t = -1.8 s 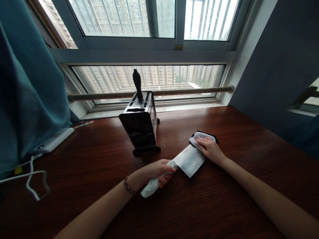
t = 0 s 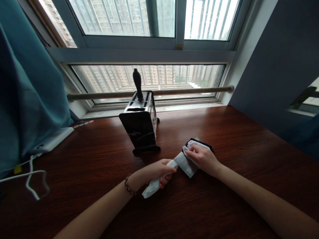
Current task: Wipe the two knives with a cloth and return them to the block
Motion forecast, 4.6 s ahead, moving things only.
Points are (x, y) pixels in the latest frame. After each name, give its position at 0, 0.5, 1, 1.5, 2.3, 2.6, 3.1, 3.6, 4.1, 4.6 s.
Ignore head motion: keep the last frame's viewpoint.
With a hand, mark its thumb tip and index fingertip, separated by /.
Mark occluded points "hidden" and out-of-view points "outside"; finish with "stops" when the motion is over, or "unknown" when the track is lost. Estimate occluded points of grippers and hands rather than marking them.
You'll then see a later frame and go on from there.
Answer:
cleaver with white-wrapped handle: (181, 163) (183, 162) (185, 161) (182, 165) (184, 162) (180, 161) (185, 160) (181, 142) (179, 147) (180, 150)
white and black cloth: (197, 146) (196, 143) (204, 138) (193, 151) (198, 147) (201, 155) (215, 143) (212, 138) (219, 139) (215, 139)
left hand: (178, 172)/(174, 169) (178, 171)/(175, 169) (179, 171)/(174, 169) (178, 172)/(175, 169) (178, 172)/(173, 171) (178, 171)/(174, 169) (177, 170)/(173, 169) (169, 162)/(169, 159) (160, 160)/(168, 154) (162, 161)/(168, 156)
right hand: (189, 155)/(185, 153) (192, 150)/(190, 150) (201, 142)/(199, 141) (184, 162)/(179, 159) (196, 149)/(192, 144) (188, 162)/(183, 157) (201, 141)/(200, 141) (212, 133)/(209, 132) (221, 130)/(219, 129) (216, 131)/(213, 130)

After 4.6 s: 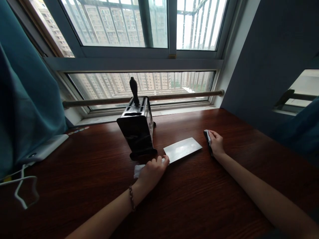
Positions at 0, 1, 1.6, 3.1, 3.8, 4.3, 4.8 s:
white and black cloth: (208, 140) (202, 146) (194, 148) hidden (200, 140) (204, 138) (186, 157)
right hand: (209, 132)/(207, 131) (195, 144)/(193, 144) (189, 145)/(187, 144) unknown

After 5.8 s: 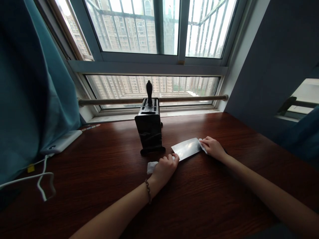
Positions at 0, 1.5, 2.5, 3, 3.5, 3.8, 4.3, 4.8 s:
cleaver with white-wrapped handle: (181, 151) (183, 136) (185, 153) (188, 156) (187, 147) (186, 158) (187, 156) (189, 155)
white and black cloth: (205, 146) (220, 143) (203, 154) (210, 148) (197, 153) (198, 146) (205, 140) (210, 140)
left hand: (170, 160)/(173, 156) (178, 154)/(176, 153) (183, 164)/(179, 163) (182, 165)/(179, 164) (182, 166)/(179, 164) (183, 167)/(180, 165) stops
right hand: (200, 145)/(198, 145) (222, 134)/(219, 132) (191, 161)/(185, 156) (202, 146)/(198, 143) (186, 161)/(180, 156) (189, 147)/(184, 144) (198, 138)/(196, 136) (206, 135)/(204, 135)

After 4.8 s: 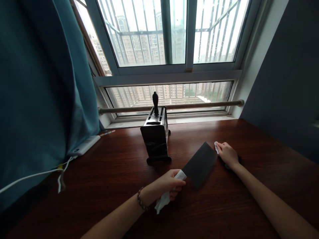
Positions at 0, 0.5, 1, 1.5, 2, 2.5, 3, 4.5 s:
cleaver with white-wrapped handle: (195, 170) (136, 81) (112, 57) (130, 72) (135, 79) (132, 82) (131, 75) (147, 97)
left hand: (187, 185)/(187, 180) (130, 128)/(124, 127) (86, 52)/(82, 57) (113, 55)/(112, 62) (124, 65)/(120, 69) (120, 69)/(116, 73) (120, 58)/(116, 65) (144, 88)/(143, 91)

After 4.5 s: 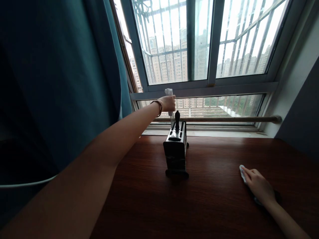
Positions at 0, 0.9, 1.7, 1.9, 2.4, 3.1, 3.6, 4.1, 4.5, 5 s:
white and black cloth: (246, 178) (245, 177) (247, 177) (241, 177) (231, 205) (237, 206) (244, 209) (256, 174) (256, 220) (263, 230)
left hand: (169, 107)/(168, 109) (172, 113)/(170, 117) (157, 128)/(157, 125) (189, 190)/(191, 179) (213, 215)/(214, 209) (224, 206)/(225, 203) (240, 203)/(239, 207) (222, 181)/(220, 186) (228, 194)/(228, 198) (240, 196)/(238, 194)
right hand: (244, 172)/(241, 168) (244, 172)/(241, 168) (242, 166)/(238, 162) (263, 169)/(250, 166) (246, 204)/(251, 204) (250, 212)/(255, 204) (248, 211)/(248, 200) (264, 173)/(255, 163) outside outside

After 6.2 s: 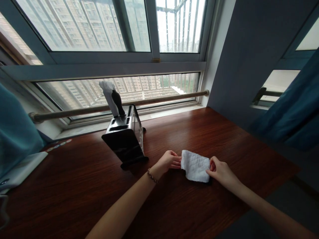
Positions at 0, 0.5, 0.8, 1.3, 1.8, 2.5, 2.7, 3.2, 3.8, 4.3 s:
cleaver with white-wrapped handle: (111, 103) (111, 103) (111, 103) (111, 103) (111, 103) (111, 103) (120, 102) (149, 99) (202, 91) (212, 90)
white and black cloth: (196, 167) (197, 162) (200, 166) (197, 166) (211, 173) stops
black knife block: (125, 137) (125, 137) (125, 137) (125, 137) (125, 137) (125, 140) (136, 135) (160, 128) (203, 118) (212, 119)
left hand: (183, 158)/(177, 156) (183, 153)/(182, 152) (183, 157)/(178, 151) (179, 158)/(184, 155) (135, 175)/(133, 179) (128, 168)/(123, 173) (141, 164)/(138, 168) (164, 145)/(159, 140) (202, 132)/(201, 129) (191, 139)/(191, 135)
right hand: (208, 169)/(211, 166) (215, 162)/(218, 160) (219, 169)/(223, 168) (201, 184)/(191, 171) (188, 172)/(181, 161) (122, 132)/(121, 134) (140, 126)/(141, 125) (173, 117)/(175, 114) (222, 110)/(223, 108) (228, 124)/(223, 117)

